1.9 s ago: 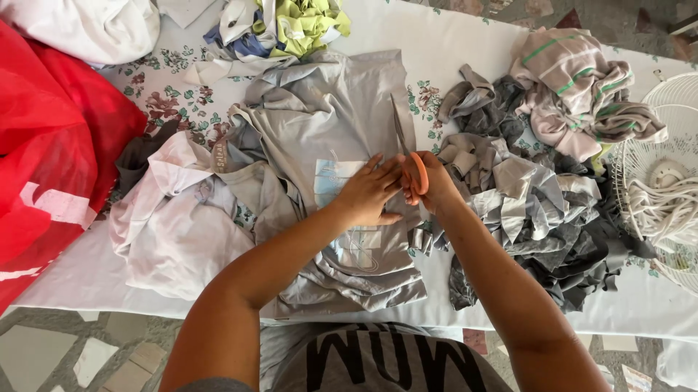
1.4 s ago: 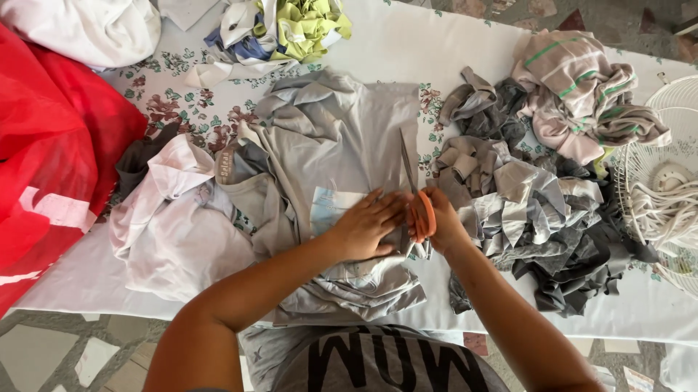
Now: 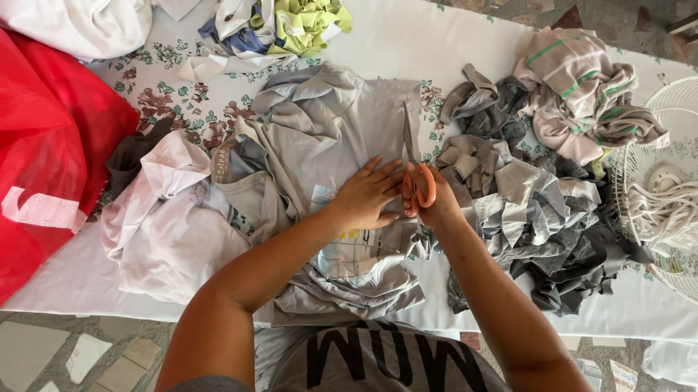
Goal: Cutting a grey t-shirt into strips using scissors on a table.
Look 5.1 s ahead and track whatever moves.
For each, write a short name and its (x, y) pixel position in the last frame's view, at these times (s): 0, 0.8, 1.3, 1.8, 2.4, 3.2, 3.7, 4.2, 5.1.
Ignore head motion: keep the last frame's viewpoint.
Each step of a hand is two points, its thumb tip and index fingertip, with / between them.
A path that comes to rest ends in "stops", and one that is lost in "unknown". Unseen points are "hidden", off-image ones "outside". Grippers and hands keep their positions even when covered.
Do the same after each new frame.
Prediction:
orange-handled scissors: (414, 164) (414, 144) (414, 133) (411, 123) (447, 94) (537, 135) (536, 145) (453, 207) (430, 216)
grey printed t-shirt: (327, 196) (326, 194) (325, 193) (324, 191) (329, 197) (334, 196) (334, 195) (331, 150) (324, 147)
grey fabric strip: (422, 240) (422, 240) (422, 240) (422, 240) (422, 240) (505, 175) hidden hidden hidden
left hand: (397, 216)/(403, 186) (396, 221)/(402, 191) (396, 221)/(410, 185) (397, 220)/(412, 184) (403, 221)/(411, 190) (474, 177)/(497, 146) (390, 177)/(383, 143) (398, 175)/(390, 138) (395, 224)/(402, 206)
right hand: (411, 163)/(414, 173) (411, 140)/(405, 163) (411, 130)/(412, 141) (410, 121)/(409, 135) (439, 98)/(438, 102) (511, 158)/(551, 134) (512, 172)/(533, 146) (441, 221)/(452, 194) (431, 226)/(424, 220)

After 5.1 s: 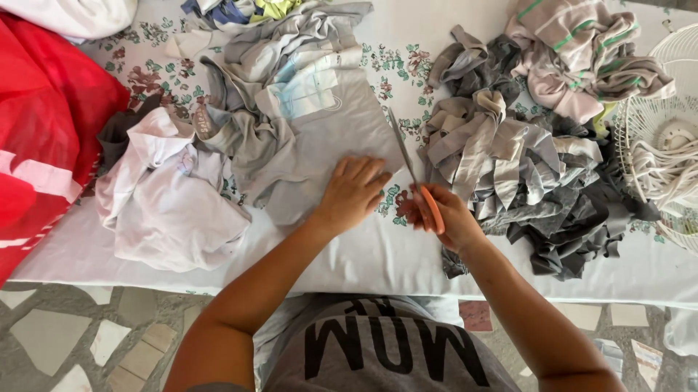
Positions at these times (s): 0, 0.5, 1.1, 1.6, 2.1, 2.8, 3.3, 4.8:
orange-handled scissors: (418, 183) (435, 236) (420, 214) (420, 210) (416, 210) (412, 205) (404, 196) (398, 181)
left hand: (383, 194)/(390, 175) (382, 176)/(381, 171) (381, 173)/(382, 173) (383, 171)/(385, 166) (381, 170)/(398, 159) (382, 171)/(398, 161) (381, 175)/(400, 163) (390, 215)/(395, 178)
right hand: (418, 193)/(413, 188) (440, 250)/(431, 243) (420, 222)/(415, 219) (419, 222)/(417, 214) (414, 222)/(416, 213) (404, 215)/(410, 208) (394, 205)/(400, 199) (391, 193)/(400, 181)

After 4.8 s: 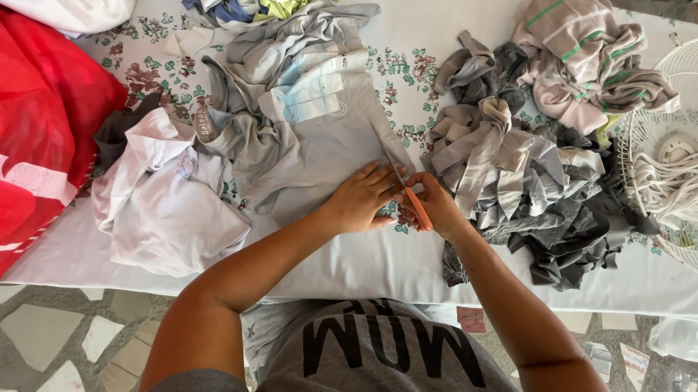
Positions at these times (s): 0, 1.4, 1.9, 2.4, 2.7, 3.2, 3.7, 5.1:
grey printed t-shirt: (300, 118) (310, 124) (309, 129) (310, 133) (311, 135) (315, 138) (312, 134) (319, 154)
left hand: (395, 221)/(402, 184) (399, 244)/(407, 204) (396, 252)/(404, 212) (397, 259)/(406, 219) (399, 265)/(406, 220) (405, 279)/(420, 228) (392, 237)/(400, 195) (401, 272)/(412, 226)
right hand: (398, 199)/(406, 186) (404, 209)/(413, 199) (399, 201)/(411, 195) (397, 193)/(407, 189) (397, 190)/(405, 185) (398, 183)/(406, 180) stops

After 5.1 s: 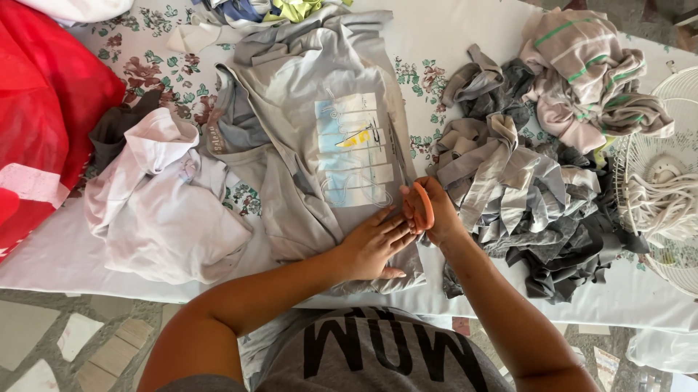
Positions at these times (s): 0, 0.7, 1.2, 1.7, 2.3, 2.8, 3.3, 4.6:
orange-handled scissors: (411, 184) (408, 195) (408, 194) (404, 193) (400, 179) (403, 174) (405, 170) (411, 164)
left hand: (402, 277)/(415, 232) (373, 188)/(373, 155) (383, 102)/(375, 68) (390, 239)/(396, 201) (391, 248)/(395, 210) (392, 255)/(402, 210) (395, 253)/(407, 207) (396, 240)/(406, 198)
right hand: (406, 187)/(412, 186) (404, 198)/(406, 191) (401, 196)/(407, 194) (398, 200)/(408, 197) (395, 184)/(403, 183) (401, 178)/(409, 176) (404, 171)/(410, 168) (405, 166)/(412, 163)

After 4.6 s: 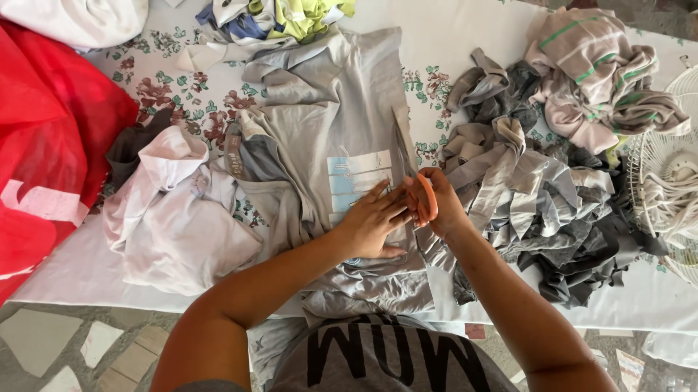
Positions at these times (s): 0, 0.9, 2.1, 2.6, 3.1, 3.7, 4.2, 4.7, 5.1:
orange-handled scissors: (416, 176) (409, 166) (406, 144) (406, 128) (404, 117) (401, 104) (400, 87) (402, 89) (409, 85)
grey printed t-shirt: (333, 177) (334, 183) (333, 183) (332, 185) (331, 189) (330, 199) stops
left hand: (403, 253)/(411, 210) (403, 266)/(414, 221) (399, 215)/(401, 180) (400, 220)/(407, 181) (400, 220)/(411, 180) (395, 236)/(411, 194) stops
right hand: (410, 178)/(417, 174) (406, 169)/(408, 165) (399, 142)/(407, 142) (400, 130)/(406, 134) (397, 117)/(403, 123) (400, 105)/(401, 114) (399, 83)/(396, 108) (405, 88)/(399, 108) (415, 82)/(403, 93)

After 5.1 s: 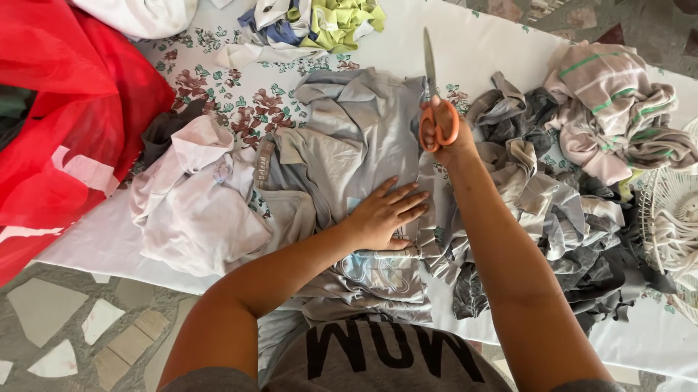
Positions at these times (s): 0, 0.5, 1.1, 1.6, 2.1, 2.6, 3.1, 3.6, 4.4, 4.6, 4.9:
orange-handled scissors: (433, 98) (534, 138) (555, 131) (572, 151) (433, 196) (439, 168) (457, 185) (445, 193) (465, 264) (463, 283) (452, 268)
grey printed t-shirt: (347, 203) (351, 191) (356, 186) (352, 171) (350, 149) (347, 142) (350, 148) (351, 147) (355, 146) (355, 142) (356, 140)
grey fabric strip: (443, 210) (476, 213) hidden hidden hidden hidden hidden hidden hidden hidden hidden
left hand: (409, 244)/(425, 206) (457, 190)/(454, 191) (421, 226)/(428, 188) (415, 129)/(399, 91) (410, 193)/(408, 153) (403, 225)/(407, 181) (398, 251)/(415, 222) (398, 220)/(403, 192) (419, 222)/(415, 218) (419, 216)/(418, 211) (423, 211)/(420, 209)
right hand: (439, 95)/(426, 106) (494, 172)/(519, 131) (557, 149)/(573, 136) (555, 169)/(583, 149) (424, 215)/(431, 198) (425, 181)/(439, 165) (443, 203)/(456, 184) (436, 209)/(442, 192) (464, 274)/(455, 266) (468, 295)/(456, 286) (453, 277)/(440, 276)

